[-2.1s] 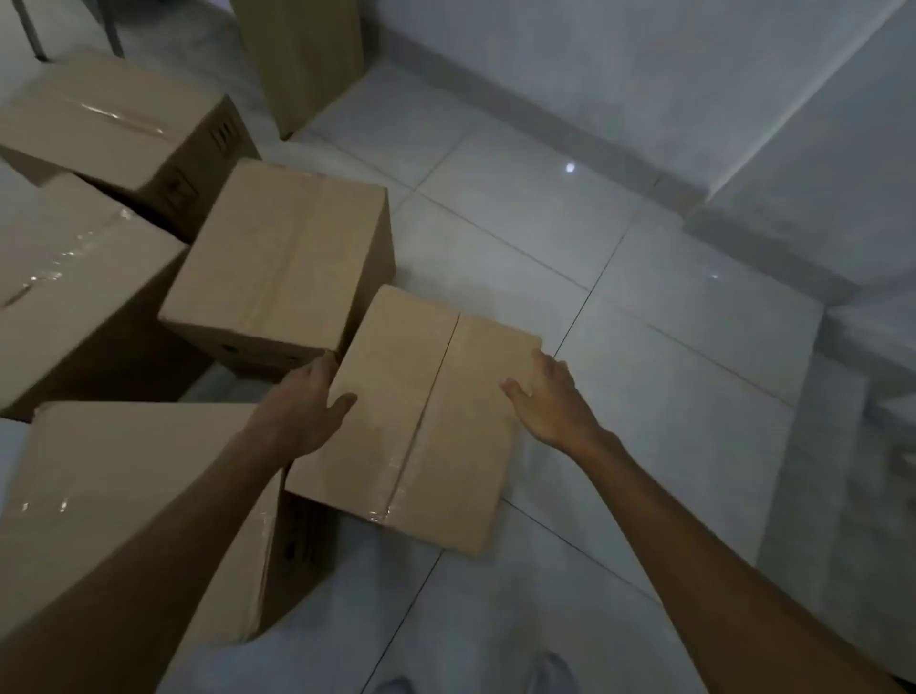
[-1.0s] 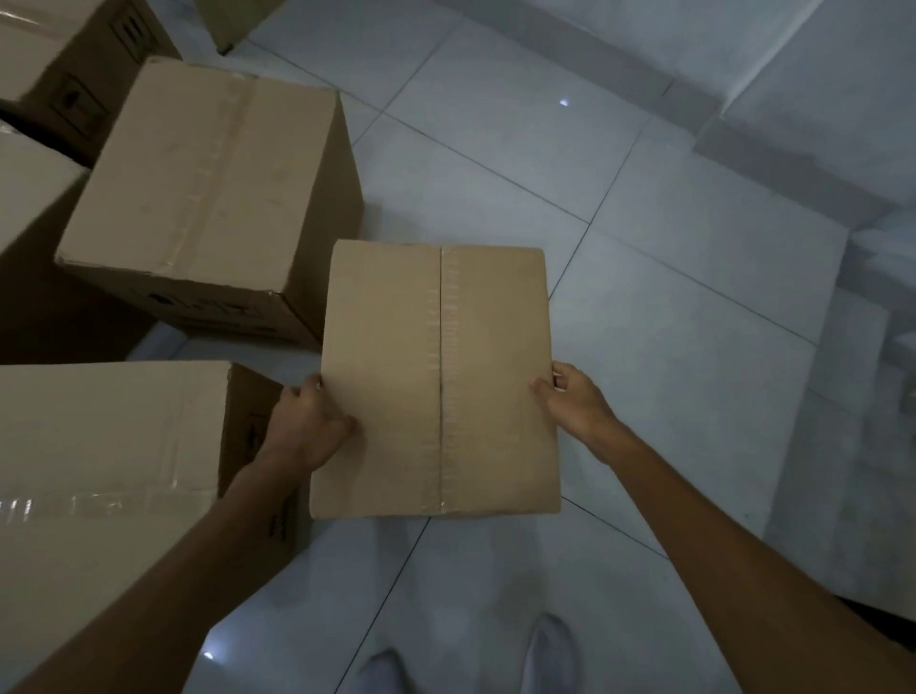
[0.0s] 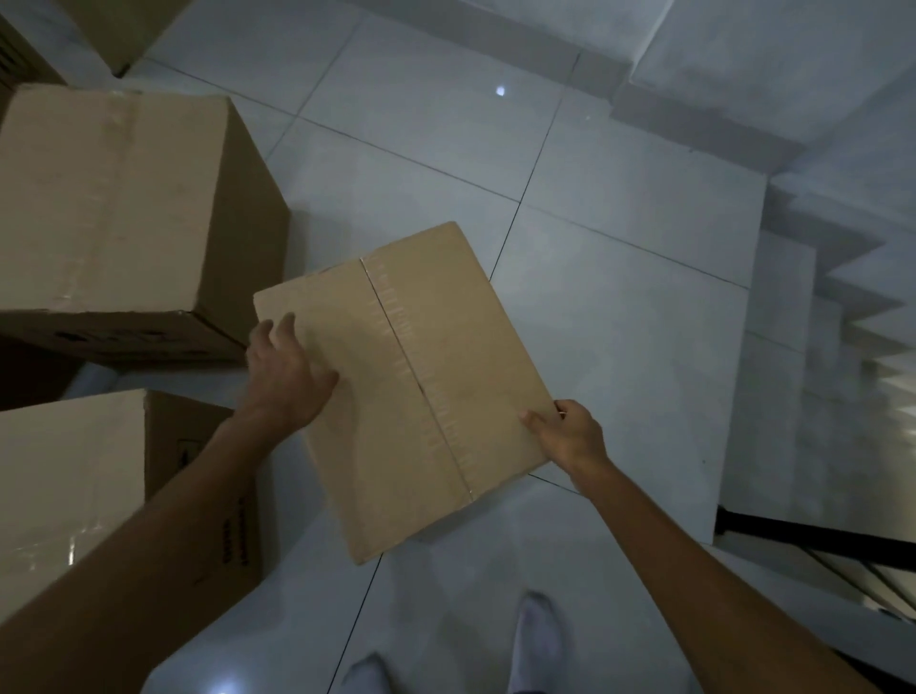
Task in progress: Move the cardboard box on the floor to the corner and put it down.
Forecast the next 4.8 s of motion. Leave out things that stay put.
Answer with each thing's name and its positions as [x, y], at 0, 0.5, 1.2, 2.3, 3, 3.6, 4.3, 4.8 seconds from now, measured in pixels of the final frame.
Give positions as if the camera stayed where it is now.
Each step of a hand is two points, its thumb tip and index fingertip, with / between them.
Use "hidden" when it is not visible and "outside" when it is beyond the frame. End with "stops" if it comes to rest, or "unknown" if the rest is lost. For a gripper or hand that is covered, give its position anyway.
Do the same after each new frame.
small plain cardboard box: [412, 384] [399, 343] [413, 362] [432, 287] hidden hidden outside outside
left hand: [337, 371]/[285, 315] [341, 344]/[288, 261] [346, 385]/[258, 314] [281, 268]/[179, 261] unknown
right hand: [521, 410]/[541, 412] [521, 345]/[548, 333] [522, 375]/[530, 382] [601, 266]/[654, 259] unknown

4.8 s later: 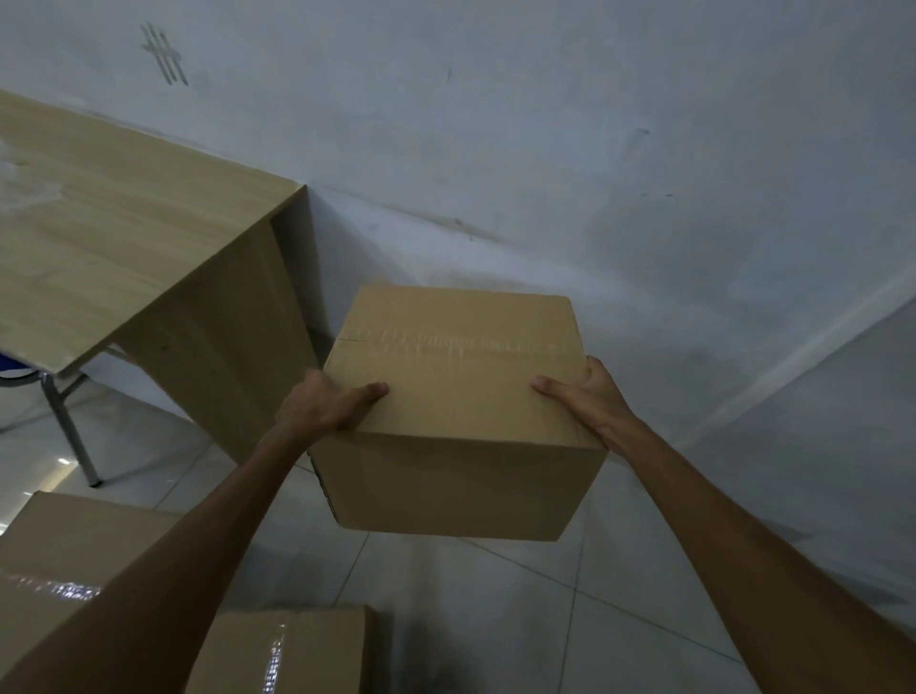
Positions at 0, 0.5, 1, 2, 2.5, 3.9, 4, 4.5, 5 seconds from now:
small plain cardboard box: [458, 408] [433, 387] [419, 393] [411, 413] [414, 414] [413, 404] stops
left hand: [391, 378]/[337, 387] [376, 362]/[333, 364] [372, 382]/[335, 380] [366, 413]/[339, 406] [367, 422]/[342, 408] [374, 437]/[354, 398] [374, 436]/[355, 397] [371, 436]/[349, 408] [357, 469]/[330, 439]
right hand: [529, 374]/[559, 361] [485, 362]/[514, 349] [461, 383]/[486, 368] [445, 412]/[467, 398] [447, 421]/[471, 406] [413, 444]/[452, 406] [412, 442]/[452, 406] [418, 435]/[450, 409] [413, 461]/[443, 428]

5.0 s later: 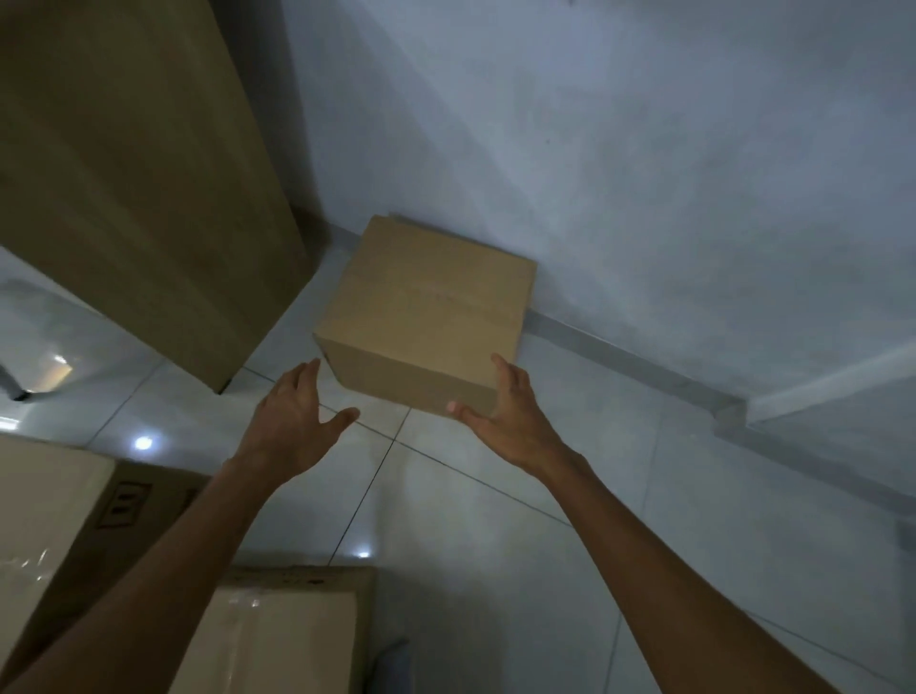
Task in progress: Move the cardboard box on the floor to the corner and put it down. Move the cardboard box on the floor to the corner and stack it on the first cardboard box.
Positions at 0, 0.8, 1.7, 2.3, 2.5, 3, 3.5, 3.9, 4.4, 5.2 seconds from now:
worn taped cardboard box: [279, 637] [279, 637] [279, 637] [290, 594] [296, 595] [332, 589] [373, 593] [382, 590] [394, 589] [402, 586]
left hand: [355, 409]/[311, 358] outside/[162, 673] outside outside outside outside outside outside outside outside
right hand: [449, 403]/[496, 351] outside/[445, 600] outside outside outside outside outside outside outside outside

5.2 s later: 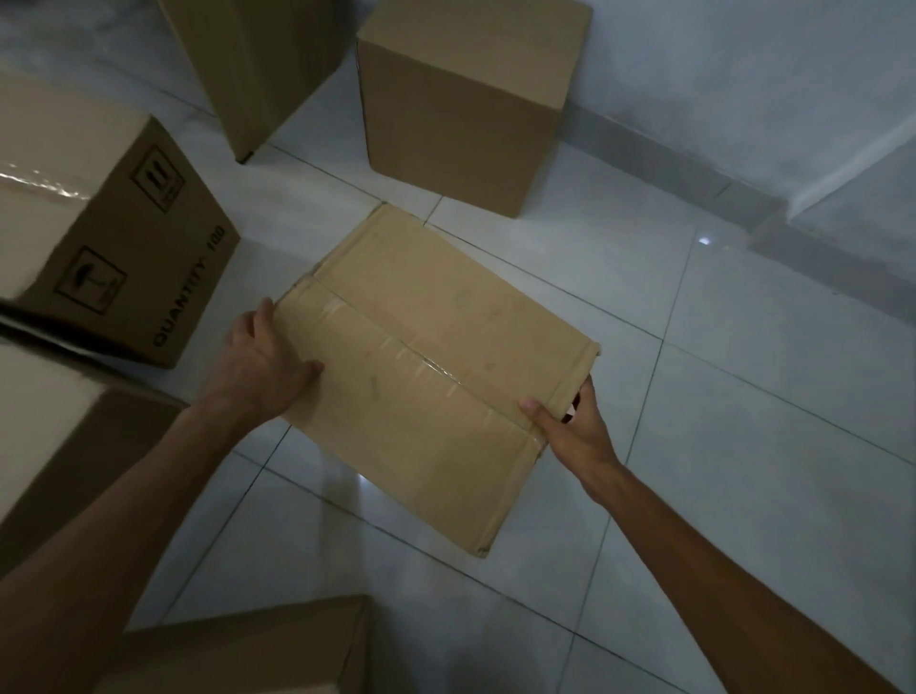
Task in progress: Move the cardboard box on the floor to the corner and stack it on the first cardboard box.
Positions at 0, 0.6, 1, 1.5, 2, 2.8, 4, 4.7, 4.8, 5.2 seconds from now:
worn taped cardboard box: [429, 372] [399, 414] [410, 418] [437, 356] [485, 130] outside outside outside outside outside
left hand: [323, 361]/[263, 297] [293, 456]/[208, 408] [301, 475]/[239, 437] [299, 363]/[194, 327] outside outside outside outside outside outside
right hand: [521, 398]/[568, 365] [506, 426]/[528, 417] [520, 424]/[540, 412] [593, 323]/[611, 315] outside outside outside outside outside outside

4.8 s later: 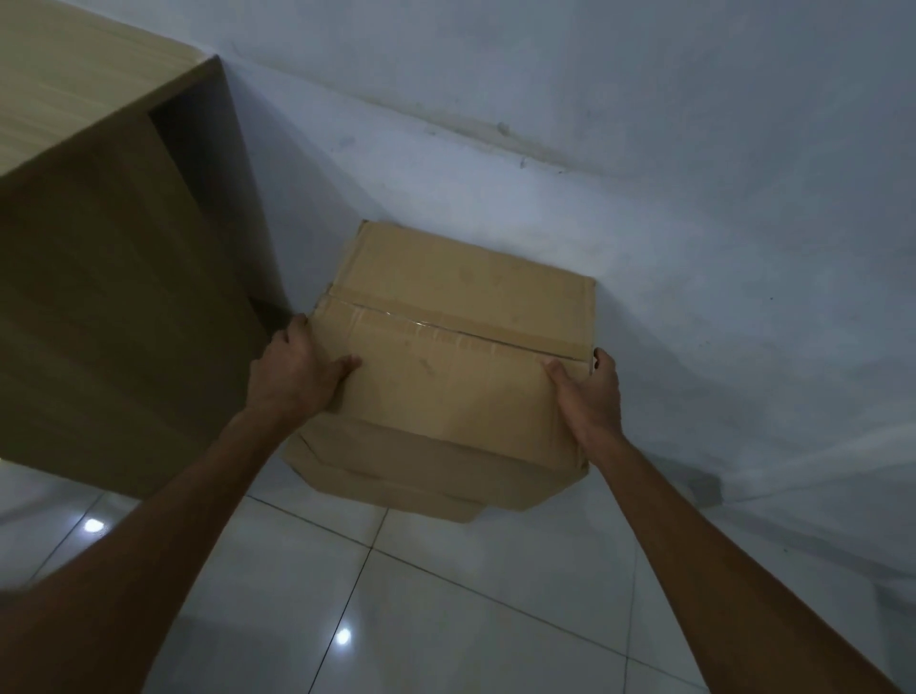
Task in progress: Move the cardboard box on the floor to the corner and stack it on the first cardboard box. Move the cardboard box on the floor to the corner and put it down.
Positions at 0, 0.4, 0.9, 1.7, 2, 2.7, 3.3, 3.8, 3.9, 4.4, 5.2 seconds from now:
left hand: [362, 356]/[304, 318] [364, 401]/[307, 347] [338, 645]/[265, 544] outside unknown
right hand: [549, 351]/[589, 348] [564, 392]/[613, 374] [571, 536]/[625, 484] outside outside unknown

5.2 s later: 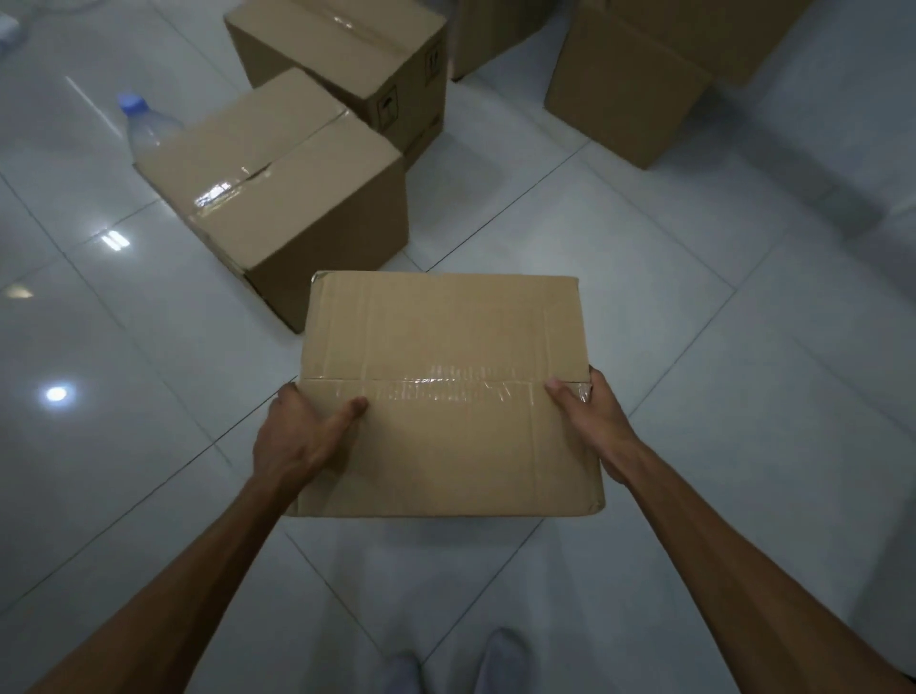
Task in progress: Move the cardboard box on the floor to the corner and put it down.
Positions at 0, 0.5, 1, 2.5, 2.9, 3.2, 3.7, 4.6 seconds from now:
cardboard box with wide shiny tape: [447, 393] [546, 301] [639, 264] [725, 258] [723, 242] [713, 242] [714, 228] [726, 205]
left hand: [365, 396]/[307, 391] [581, 217]/[472, 221] [772, 102]/[643, 115] [819, 106]/[767, 98] [791, 115]/[761, 100] [777, 126]/[754, 107] [807, 160]/[798, 110] [793, 154]/[801, 107]
right hand: [547, 374]/[567, 361] [794, 254]/[804, 252] outside outside [894, 161]/[898, 173] [875, 168]/[882, 187] [848, 178]/[903, 175] [824, 174]/[879, 155]

